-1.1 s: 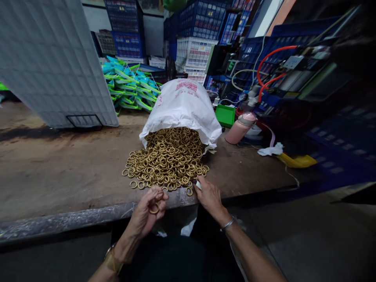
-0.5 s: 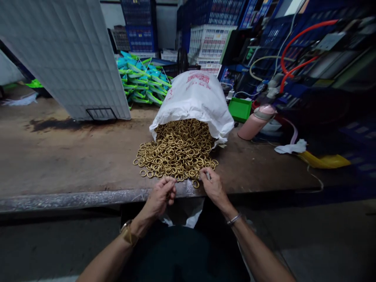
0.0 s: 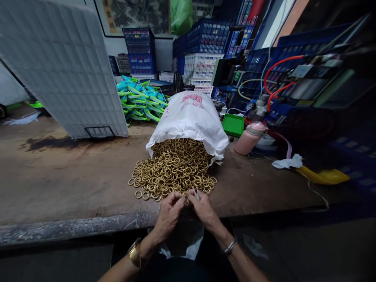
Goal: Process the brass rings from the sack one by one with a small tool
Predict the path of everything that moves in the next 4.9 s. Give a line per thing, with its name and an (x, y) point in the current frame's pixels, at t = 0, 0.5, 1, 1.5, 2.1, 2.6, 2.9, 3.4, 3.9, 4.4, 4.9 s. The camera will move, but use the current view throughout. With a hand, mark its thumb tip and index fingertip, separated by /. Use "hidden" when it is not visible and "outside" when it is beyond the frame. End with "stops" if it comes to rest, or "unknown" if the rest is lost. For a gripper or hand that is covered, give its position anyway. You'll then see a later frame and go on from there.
small white-handled blade tool: (196, 195) (186, 202) (194, 197) (188, 195) (188, 194) (182, 199) (191, 187) (184, 193) (181, 201) stops
brass ring: (187, 201) (179, 201) (183, 202) (180, 198) (180, 195) (177, 198) (177, 198) hidden hidden hidden hidden
brass ring: hidden hidden hidden hidden hidden hidden hidden (173, 198) (172, 203) (171, 208) (171, 209)
left hand: (185, 197)/(184, 202) (179, 193)/(177, 197) (181, 195)/(179, 195) (180, 197)/(181, 201) (178, 194)/(178, 201) (179, 194)/(176, 202) (175, 196)/(175, 203) (170, 193)/(170, 201) (169, 200)/(166, 205) (170, 201)/(169, 205) (170, 203)/(171, 209)
right hand: (188, 193)/(189, 199) (186, 204)/(178, 198) (185, 193)/(183, 199) (182, 191)/(182, 198) (185, 194)/(181, 195) (186, 201)/(182, 198) (189, 188)/(186, 189) (174, 194)/(173, 199) (178, 202)/(173, 198) (174, 194)/(176, 204) (173, 196)/(175, 205)

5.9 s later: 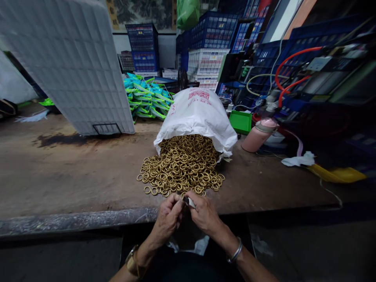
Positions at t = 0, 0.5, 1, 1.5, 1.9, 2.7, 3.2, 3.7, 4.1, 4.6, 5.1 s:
small white-handled blade tool: (190, 202) (188, 204) (188, 202) (202, 202) (206, 201) (204, 199) (204, 198) (199, 199) (194, 206) (191, 206) (192, 201)
brass ring: hidden hidden hidden hidden hidden (194, 196) (193, 199) (189, 202) (188, 202) (185, 202) (184, 217)
left hand: (183, 199)/(181, 207) (184, 201)/(182, 207) (185, 206)/(182, 214) (169, 200)/(170, 205) (173, 205)/(173, 209) (193, 194)/(192, 199) (192, 198)/(193, 204) (189, 201)/(187, 211) (189, 201)/(186, 208) (186, 202)/(185, 211) (182, 217)/(182, 229)
right hand: (192, 203)/(185, 203) (195, 209)/(186, 206) (196, 203)/(190, 202) (200, 203)/(201, 200) (207, 202)/(207, 200) (197, 197)/(195, 196) (196, 193)/(195, 203) (191, 196)/(191, 204) (195, 207)/(189, 208) (196, 211)/(189, 208) (198, 208)/(190, 203)

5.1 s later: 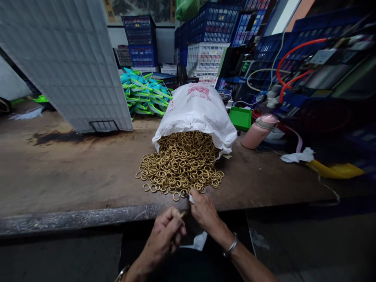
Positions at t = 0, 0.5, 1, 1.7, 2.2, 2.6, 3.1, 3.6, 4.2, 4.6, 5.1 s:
small white-handled blade tool: (190, 198) (174, 198) (188, 193) (185, 197) (183, 201) (179, 203) (163, 200) (142, 189) (150, 191) (167, 207) (190, 203)
handful of brass rings: hidden (152, 219) (162, 214) hidden hidden hidden (142, 258) (119, 237) (126, 216) (152, 228) hidden
brass ring: (176, 196) (176, 195) (176, 194) (174, 199) (176, 197) (174, 200) (155, 224) hidden hidden hidden hidden
brass ring: (146, 187) (146, 187) (146, 187) (146, 187) (146, 187) (146, 187) (146, 187) (150, 195) (156, 205) (161, 214) (178, 209)
left hand: (180, 215)/(181, 227) (157, 201)/(160, 200) (168, 196)/(168, 197) (175, 199)/(175, 206) (176, 198)/(173, 205) (174, 200)/(171, 207) (151, 223)/(150, 233) (124, 216)/(130, 211) (132, 200)/(136, 200) (160, 208)/(162, 213) (177, 208)/(179, 216)
right hand: (196, 205)/(189, 200) (180, 202)/(176, 193) (179, 190)/(180, 193) (176, 194)/(179, 201) (183, 201)/(178, 203) (183, 206)/(176, 204) (172, 203)/(165, 200) (148, 190)/(146, 186) (155, 196)/(146, 192) (166, 209)/(162, 207) (180, 202)/(183, 209)

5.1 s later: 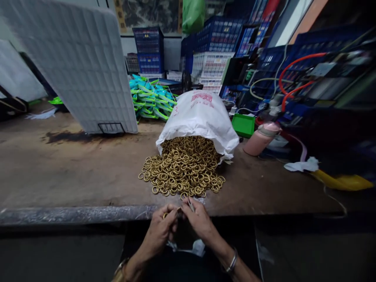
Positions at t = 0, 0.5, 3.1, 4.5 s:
small white-handled blade tool: (191, 205) (197, 208) (187, 197) (192, 200)
right hand: (181, 203)/(183, 211) (189, 204)/(188, 212) (190, 201)/(187, 198) (184, 198)/(184, 205)

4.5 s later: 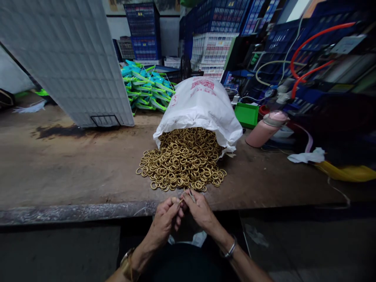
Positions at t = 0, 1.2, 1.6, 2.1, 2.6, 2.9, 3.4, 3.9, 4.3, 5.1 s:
small white-handled blade tool: (192, 197) (183, 194) (190, 192) (193, 191) (189, 191) (190, 191) (186, 199) (186, 194) (180, 188) (190, 185)
brass ring: (182, 201) (173, 206) (170, 212) hidden hidden hidden hidden hidden (164, 218) hidden
brass ring: hidden hidden hidden (181, 193) (179, 193) (180, 197) (181, 196) (181, 201) (172, 200) hidden
left hand: (180, 202)/(180, 208) (173, 204)/(175, 203) (175, 196)/(175, 202) (180, 192)/(180, 193) (181, 195)/(181, 200) (180, 195)/(180, 204) (181, 198)/(179, 203) (182, 203)/(180, 212) (171, 198)/(174, 204) (171, 192)/(171, 192)
right hand: (184, 194)/(184, 201) (191, 198)/(186, 192) (192, 194)/(188, 194) (183, 192)/(185, 197) (180, 189)/(185, 196) (180, 190)/(184, 197) (187, 203)/(182, 203) (191, 200)/(185, 198) (185, 191)/(180, 180) (185, 183)/(183, 185)

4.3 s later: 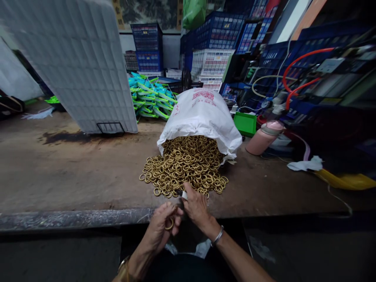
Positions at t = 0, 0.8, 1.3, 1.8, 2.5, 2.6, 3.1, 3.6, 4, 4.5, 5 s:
small white-handled blade tool: (183, 194) (192, 191) (195, 190) (188, 202) (190, 195) (191, 195) (185, 201) (182, 201) (181, 200) (183, 196) (173, 189)
brass ring: (169, 224) hidden hidden hidden hidden hidden hidden hidden hidden hidden (159, 216)
brass ring: hidden (187, 190) (183, 200) (180, 199) (181, 196) (181, 196) (179, 196) (177, 199) (176, 198) (178, 205) hidden
left hand: (175, 204)/(178, 210) (175, 198)/(174, 198) (182, 196)/(180, 197) (179, 195)/(176, 195) (180, 195)/(180, 204) (179, 195)/(180, 205) (175, 195)/(175, 202) (176, 197)/(175, 202) (176, 197)/(175, 204) (174, 207)/(175, 215) (161, 199)/(166, 202)
right hand: (188, 198)/(183, 187) (188, 189)/(186, 192) (184, 192)/(187, 198) (181, 199)/(180, 199) (182, 191)/(184, 200) (182, 191)/(184, 200) (185, 201)/(180, 203) (187, 204)/(180, 202) (186, 203)/(181, 202) (189, 198)/(183, 196) (181, 192)/(176, 189)

